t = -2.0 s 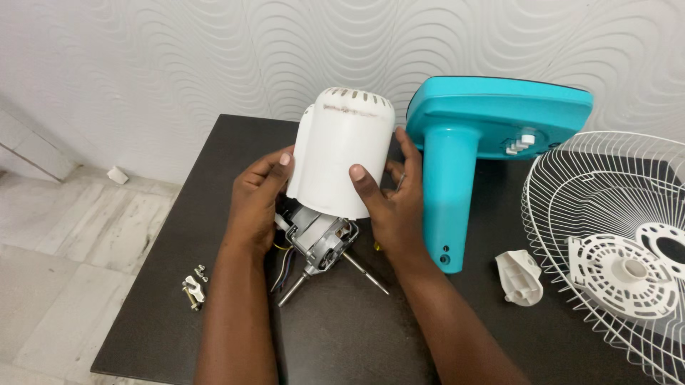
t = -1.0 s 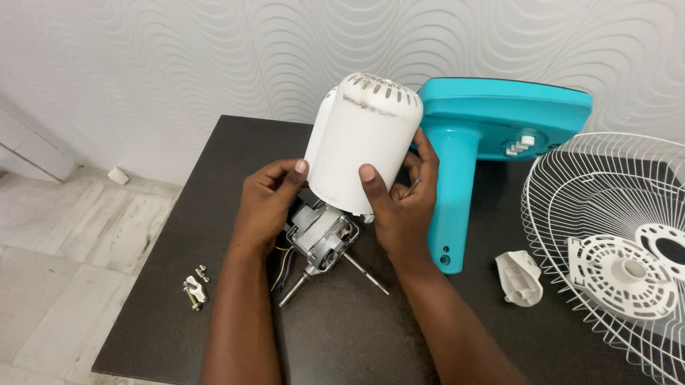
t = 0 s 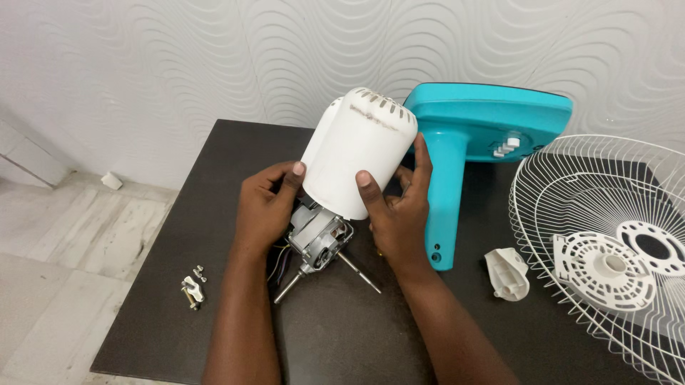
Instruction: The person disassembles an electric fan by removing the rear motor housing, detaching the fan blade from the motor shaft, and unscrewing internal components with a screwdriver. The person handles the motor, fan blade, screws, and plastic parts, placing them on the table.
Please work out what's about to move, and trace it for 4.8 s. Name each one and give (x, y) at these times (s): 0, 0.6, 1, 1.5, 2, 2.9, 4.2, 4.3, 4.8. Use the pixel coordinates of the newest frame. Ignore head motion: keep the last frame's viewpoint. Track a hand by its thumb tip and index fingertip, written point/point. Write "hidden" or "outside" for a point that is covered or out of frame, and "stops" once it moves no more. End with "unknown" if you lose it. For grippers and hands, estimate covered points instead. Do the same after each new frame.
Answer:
white plastic motor housing: (356, 153) (375, 155) (461, 172) (564, 186) (622, 209) (586, 210) (575, 187) stops
yellow-handled screwdriver: (380, 251) (406, 264) (468, 293) (551, 323) (642, 348) (652, 375) (654, 379) (646, 375) (532, 306)
left hand: (304, 164)/(305, 168) (324, 169)/(320, 160) (404, 175)/(402, 173) (521, 173)/(521, 185) (600, 202)/(581, 206) (575, 238)/(568, 205) (574, 229)/(568, 198) (565, 224)/(566, 201) (519, 202)/(524, 188)
right hand: (361, 171)/(419, 137) (390, 173)/(447, 144) (489, 193)/(512, 199) (615, 230)/(606, 213) outside (622, 271)/(653, 268) (620, 263)/(618, 275) (608, 261)/(604, 263) (534, 211)/(525, 236)

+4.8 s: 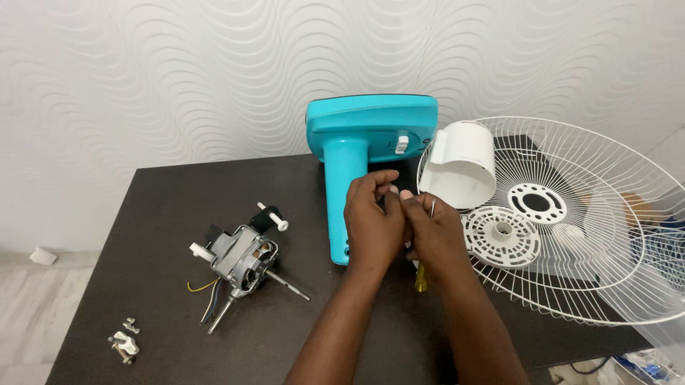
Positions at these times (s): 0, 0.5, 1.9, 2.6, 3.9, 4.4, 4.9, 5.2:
metal fan motor: (244, 258) (244, 258) (240, 244) (229, 231) (223, 221) (214, 206) stops
white oscillation pin with black plate: (270, 217) (270, 217) (252, 214) (262, 207) (270, 205) (272, 206) (266, 207) (263, 207)
left hand: (391, 190)/(393, 177) (326, 194)/(321, 177) (220, 214)/(226, 206) (222, 191)/(221, 176) (231, 217)/(221, 195) (199, 184)/(211, 178) (202, 187)/(213, 180) (196, 182)/(210, 178)
right hand: (405, 194)/(405, 217) (325, 245)/(331, 208) (268, 227)/(276, 208) (277, 218)/(277, 197) (282, 214)/(283, 192) (285, 213)/(289, 196) (278, 210)/(282, 200) (268, 219)/(272, 215)

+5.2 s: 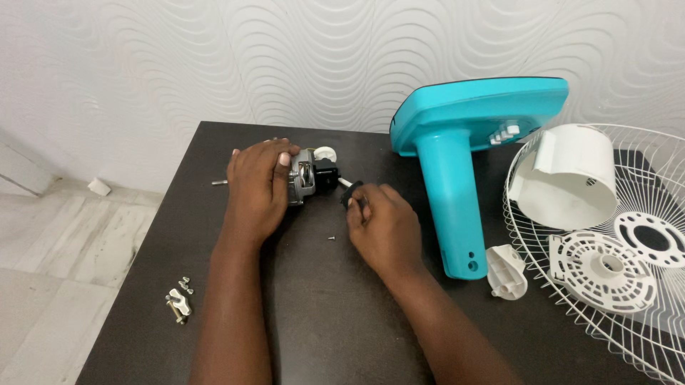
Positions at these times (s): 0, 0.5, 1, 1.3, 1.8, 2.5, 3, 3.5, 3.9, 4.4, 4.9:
small silver screw: (332, 237) hidden hidden hidden hidden (344, 208) (342, 208) hidden hidden hidden (282, 231)
left hand: (285, 152)/(295, 149) (287, 158)/(291, 143) (289, 157)/(292, 145) (287, 153)/(290, 145) (303, 160)/(300, 156) (337, 215)/(337, 205) (338, 213)/(338, 208) (337, 222)/(332, 218) (305, 228)/(298, 223) (282, 234)/(272, 229) (307, 243)/(284, 221)
right hand: (352, 204)/(356, 200) (331, 233)/(337, 224) (334, 239)/(334, 234) (334, 239)/(336, 228) (335, 223)/(341, 224) (343, 208)/(350, 204) (345, 206)/(357, 202) (350, 209)/(351, 196) (348, 209)/(348, 200) stops

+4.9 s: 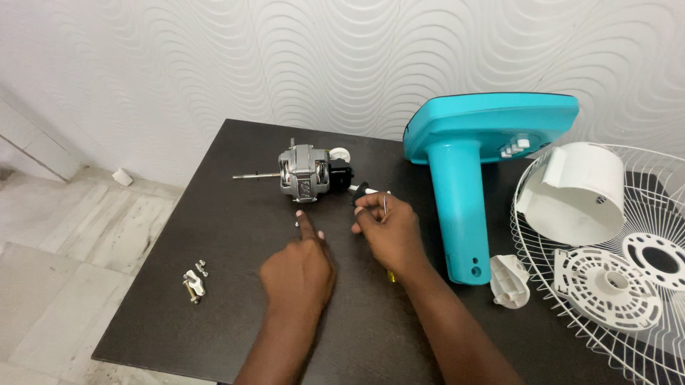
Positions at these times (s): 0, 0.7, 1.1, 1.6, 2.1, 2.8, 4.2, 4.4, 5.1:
small silver screw: (296, 225) (264, 238) (257, 241) (225, 248) (213, 267) hidden hidden hidden (217, 267)
small silver screw: hidden hidden (261, 232) hidden hidden hidden hidden hidden (218, 251)
left hand: (320, 238)/(300, 216) (304, 242)/(286, 223) (308, 228)/(283, 208) (288, 226)/(256, 209) (252, 248)/(235, 224) (265, 239)/(249, 236) (258, 237)/(257, 232) (262, 233)/(251, 229) (305, 222)/(277, 204)

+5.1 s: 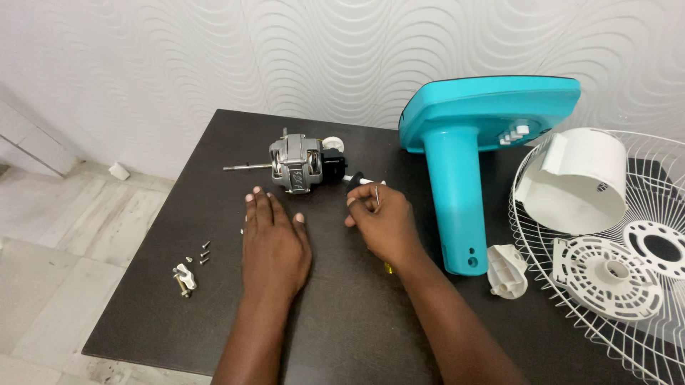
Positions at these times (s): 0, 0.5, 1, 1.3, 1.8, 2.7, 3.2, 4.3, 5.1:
yellow-handled screwdriver: (389, 267) (389, 267) (389, 267) (389, 263) (390, 260) (393, 255) (393, 252) stops
small silver screw: (242, 231) (216, 236) (210, 237) (212, 229) stops
left hand: (297, 213)/(268, 195) (278, 211)/(245, 197) (271, 215)/(234, 206) (279, 213)/(240, 202) (357, 211)/(339, 205) (352, 194)/(346, 179) (353, 195)/(347, 181) (347, 185)/(342, 185) (338, 185)/(336, 188)
right hand: (351, 201)/(352, 199) (352, 200)/(352, 198) (352, 202)/(352, 199) (364, 197)/(366, 196) (369, 192)/(389, 167) (384, 188)/(378, 180) (384, 184)/(378, 179) (375, 173)/(372, 195) (364, 176)/(366, 193)

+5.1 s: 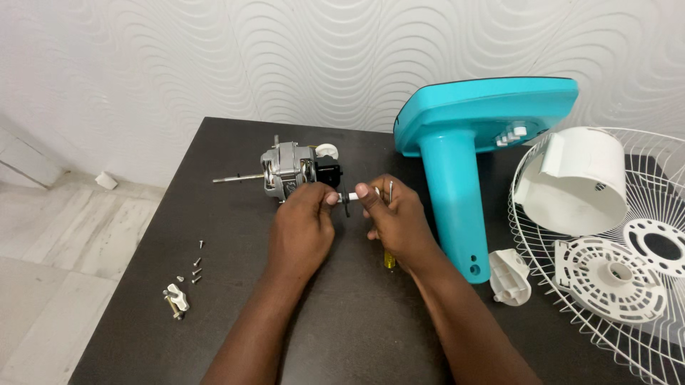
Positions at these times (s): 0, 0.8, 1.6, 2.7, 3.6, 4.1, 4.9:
white oscillation pin with black plate: (347, 198) (352, 197) (360, 194) stops
right hand: (359, 185)/(361, 201) (364, 182)/(374, 214) (379, 177)/(382, 203) stops

